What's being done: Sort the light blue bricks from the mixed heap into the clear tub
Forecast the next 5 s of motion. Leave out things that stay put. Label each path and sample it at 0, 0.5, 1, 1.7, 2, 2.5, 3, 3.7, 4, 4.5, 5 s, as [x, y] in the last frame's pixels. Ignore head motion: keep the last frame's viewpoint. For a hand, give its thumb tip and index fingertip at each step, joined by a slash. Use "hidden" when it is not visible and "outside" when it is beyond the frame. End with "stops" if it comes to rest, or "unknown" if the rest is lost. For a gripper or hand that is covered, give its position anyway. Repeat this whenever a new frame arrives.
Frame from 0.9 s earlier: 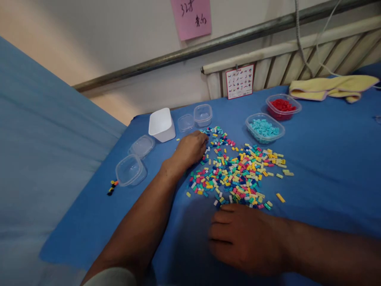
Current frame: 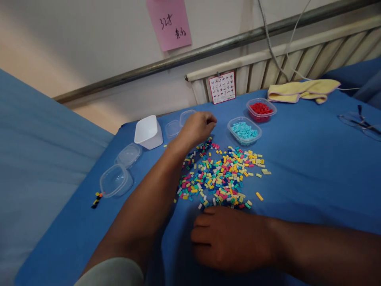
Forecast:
left hand: [213, 126]/[216, 124] [198, 146]/[204, 142] [200, 148]/[207, 145] [204, 147]/[206, 148] [204, 150]/[208, 150] [204, 150]/[207, 150] [199, 151]/[203, 151] [188, 150]/[193, 148] [196, 145]/[200, 143] [200, 145]/[203, 144] [213, 152]/[217, 151]

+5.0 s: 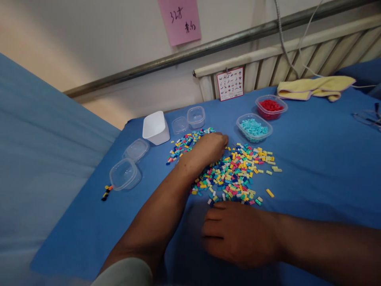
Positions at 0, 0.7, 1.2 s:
left hand: [220, 147]/[224, 147] [243, 118]/[247, 116] [221, 114]/[225, 113]

